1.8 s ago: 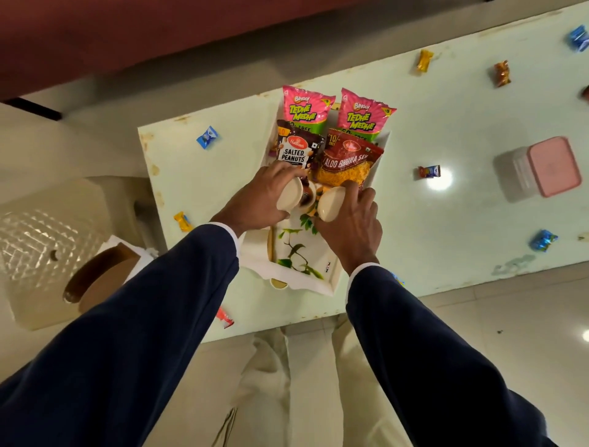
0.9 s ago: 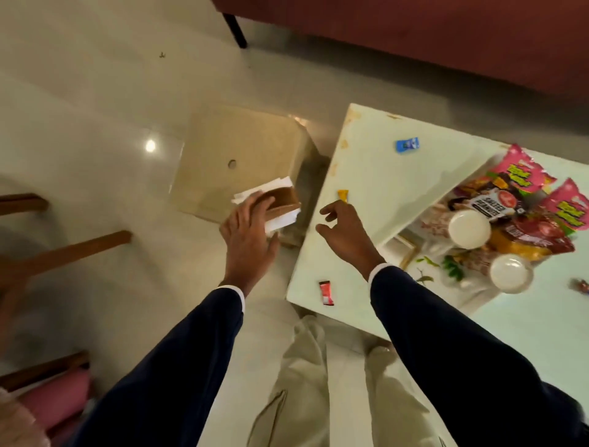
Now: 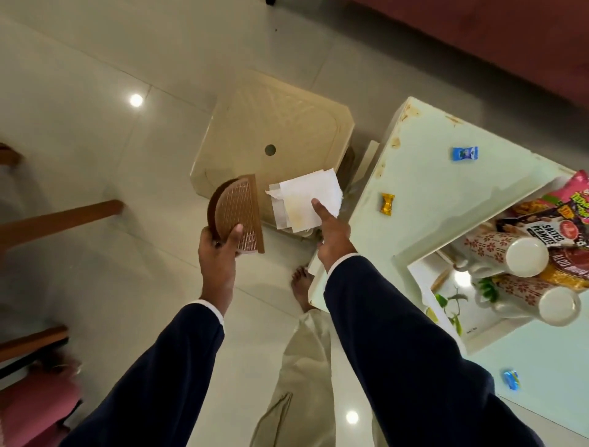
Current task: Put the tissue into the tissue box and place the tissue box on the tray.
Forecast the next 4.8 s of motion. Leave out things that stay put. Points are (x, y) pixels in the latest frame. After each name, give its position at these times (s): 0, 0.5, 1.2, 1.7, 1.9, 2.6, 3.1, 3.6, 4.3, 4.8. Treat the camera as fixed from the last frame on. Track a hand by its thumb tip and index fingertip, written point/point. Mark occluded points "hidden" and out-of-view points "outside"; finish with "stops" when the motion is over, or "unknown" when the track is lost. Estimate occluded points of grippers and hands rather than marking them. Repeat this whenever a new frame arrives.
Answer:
brown tissue holder: (237, 214) (256, 215) (312, 237) outside hidden hidden hidden hidden hidden outside
white tissues: (306, 199) (318, 199) (431, 185) hidden hidden hidden hidden hidden hidden hidden
left hand: (239, 227)/(229, 224) (254, 227)/(242, 222) (312, 258)/(298, 230) unknown
right hand: (309, 201)/(321, 209) (315, 201)/(332, 200) (433, 198)/(438, 186) unknown

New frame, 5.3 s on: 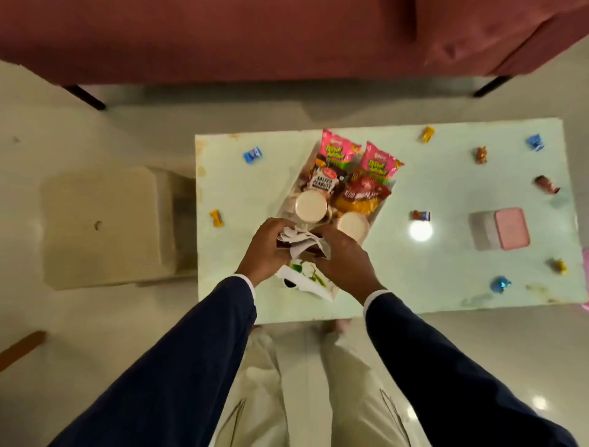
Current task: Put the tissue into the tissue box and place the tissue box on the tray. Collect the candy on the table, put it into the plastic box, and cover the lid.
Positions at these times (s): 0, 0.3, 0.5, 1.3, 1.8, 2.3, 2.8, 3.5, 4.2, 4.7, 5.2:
brown tissue holder: (302, 244) (297, 256) (295, 253) (298, 212) stops
white tissues: (303, 241) (297, 254) (294, 252) (288, 213) stops
left hand: (302, 250)/(297, 230) (285, 261)/(291, 242) (282, 261)/(287, 237) (282, 266)/(271, 268) (280, 264)/(272, 263) (269, 210)/(264, 209) (269, 202)/(265, 197) (325, 246)/(330, 227) (412, 262)/(422, 252) (484, 257)/(475, 241) (492, 244)/(488, 231)
right hand: (308, 256)/(311, 232) (306, 264)/(308, 249) (308, 269)/(308, 247) (372, 152)/(375, 139) (363, 165)/(372, 157) (408, 217)/(413, 220) (401, 223)/(401, 226) (427, 247)/(428, 238) (498, 267)/(500, 250) (497, 243)/(521, 207) (498, 245)/(515, 218)

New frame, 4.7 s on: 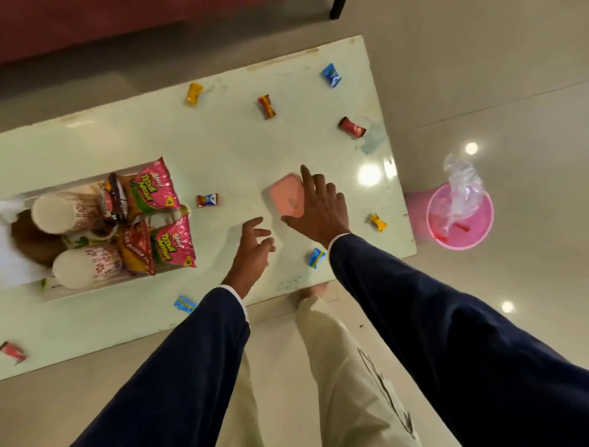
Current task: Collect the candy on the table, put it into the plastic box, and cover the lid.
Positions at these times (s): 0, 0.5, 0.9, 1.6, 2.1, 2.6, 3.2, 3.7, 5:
clear plastic box: (287, 197) (289, 195) (238, 219) (221, 243) (252, 244) (241, 201) (268, 200) stops
pink plastic lid: (290, 195) (291, 193) (250, 209) (310, 196) (310, 197) (310, 197) (305, 191) (304, 199) (304, 199)
red wrapped candy: (13, 352) (13, 352) (13, 352) (13, 352) (13, 352) (13, 352) (13, 352) (13, 352) outside
left hand: (269, 240)/(263, 221) (269, 224)/(268, 208) (222, 204)/(247, 200) (196, 224)/(223, 220) (222, 234)/(246, 228) (202, 263)/(214, 261) (187, 293)/(199, 285) (119, 331)/(127, 325) outside
right hand: (284, 219)/(308, 169) (290, 220)/(308, 182) (244, 227)/(251, 211) (321, 207)/(324, 204) (261, 246)/(257, 233) (256, 207)/(261, 189) (287, 207)/(300, 187) (173, 316)/(161, 317) outside

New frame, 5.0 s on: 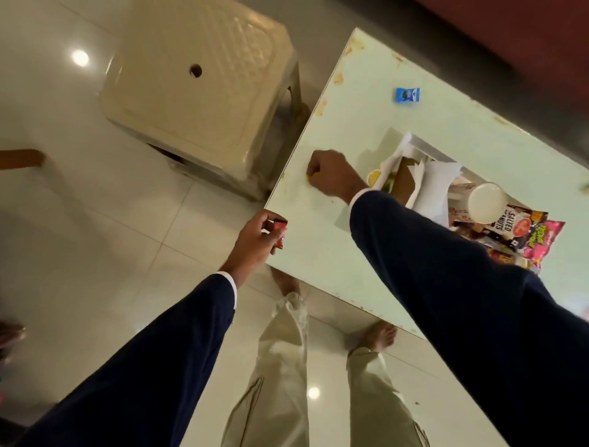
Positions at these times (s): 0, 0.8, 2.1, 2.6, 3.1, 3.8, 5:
red wrapped candy: (278, 232) (545, 302) (579, 308) stops
yellow wrapped candy: (310, 175) outside (563, 304) stops
blue wrapped candy: (407, 95) (407, 95) (407, 95) (407, 95) (462, 108) (503, 354) (587, 327)
blue wrapped candy: (439, 325) (439, 325) (439, 325) (439, 325) (439, 325) (439, 325) (585, 323)
left hand: (283, 230)/(282, 226) (560, 324)/(573, 316) (542, 231)/(564, 224) (336, 177)/(346, 147) (333, 193)/(345, 154) (410, 315)/(422, 300) outside
right hand: (316, 178)/(314, 172) outside (572, 250)/(566, 242) (418, 112)/(415, 92) (465, 115)/(452, 111) (495, 351)/(493, 347) outside

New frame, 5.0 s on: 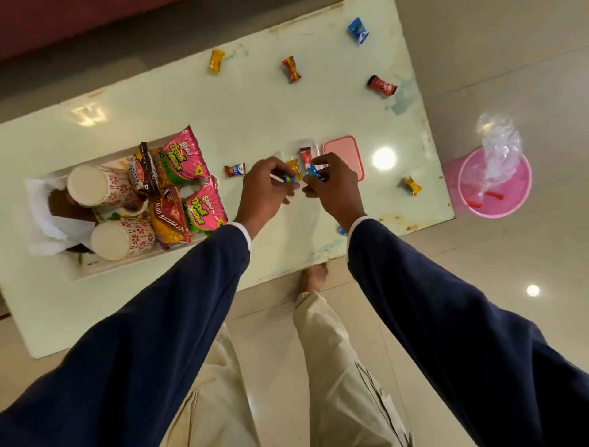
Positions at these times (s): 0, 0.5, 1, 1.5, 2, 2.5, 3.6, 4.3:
blue wrapped candy: (313, 171) (305, 155) (305, 155) (305, 155) (305, 155) (305, 155) (305, 155) hidden
blue wrapped candy: (288, 178) (301, 176) (301, 176) (301, 176) (301, 176) (301, 176) (301, 176) hidden
brown and blue wrapped candy: (235, 170) (235, 170) (247, 171) (274, 123) (294, 164) (296, 168) hidden hidden
orange-brown wrapped candy: (291, 69) (291, 69) (291, 69) (296, 85) (315, 167) (316, 176) hidden hidden
yellow wrapped candy: (216, 61) (216, 61) (216, 61) (216, 61) (216, 61) (216, 61) (293, 162) hidden
blue wrapped candy: (358, 31) (358, 31) (358, 31) (358, 31) (358, 31) (358, 31) (322, 161) hidden
blue wrapped candy: (341, 230) (341, 230) (341, 230) (341, 230) (341, 230) (341, 230) (341, 230) (347, 219)
left hand: (297, 187)/(291, 179) (237, 182)/(237, 168) (241, 169)/(239, 156) (279, 130)/(266, 124) (290, 172)/(290, 154) (231, 89)/(217, 63) (301, 169)/(299, 152) (356, 240)/(364, 213)
right hand: (309, 178)/(315, 165) (315, 180)/(305, 176) (296, 128)/(284, 125) (294, 89)/(293, 83) (308, 169)/(312, 156) (343, 86)/(339, 71) (309, 168)/(317, 159) (404, 209)/(417, 182)

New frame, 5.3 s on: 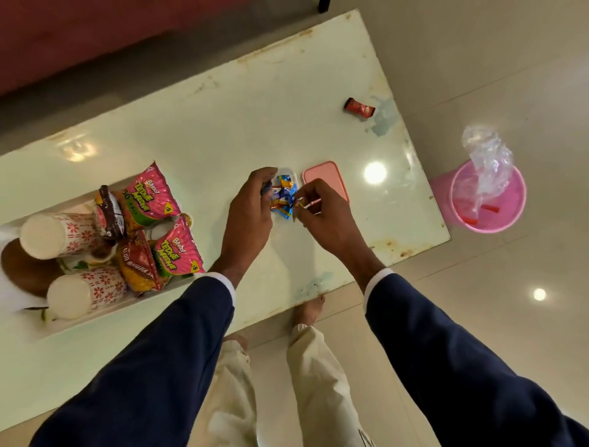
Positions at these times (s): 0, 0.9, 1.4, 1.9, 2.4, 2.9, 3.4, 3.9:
clear plastic box: (282, 194) (282, 194) (282, 194) (282, 194) (265, 213) (262, 216) (259, 216) (254, 214)
pink plastic lid: (326, 181) (326, 181) (326, 181) (316, 181) (293, 207) (265, 212) (258, 213) (254, 214)
yellow wrapped candy: (302, 203) (267, 210) (267, 210) (267, 210) hidden hidden hidden hidden
red wrapped candy: (359, 108) (323, 124) (236, 202) (236, 202) (236, 202) hidden hidden hidden
left hand: (267, 189)/(271, 170) (282, 220)/(261, 164) (283, 222)/(256, 158) (277, 227)/(252, 167) (271, 241)/(246, 187) (251, 218)/(239, 193) (253, 216)/(246, 195) (232, 220)/(225, 192)
right hand: (297, 209)/(300, 199) (334, 130)/(331, 125) (325, 165)/(330, 154) (308, 200)/(331, 178) (290, 213)/(304, 193) (278, 207)/(284, 185) (238, 242)/(253, 185) (240, 248)/(249, 183)

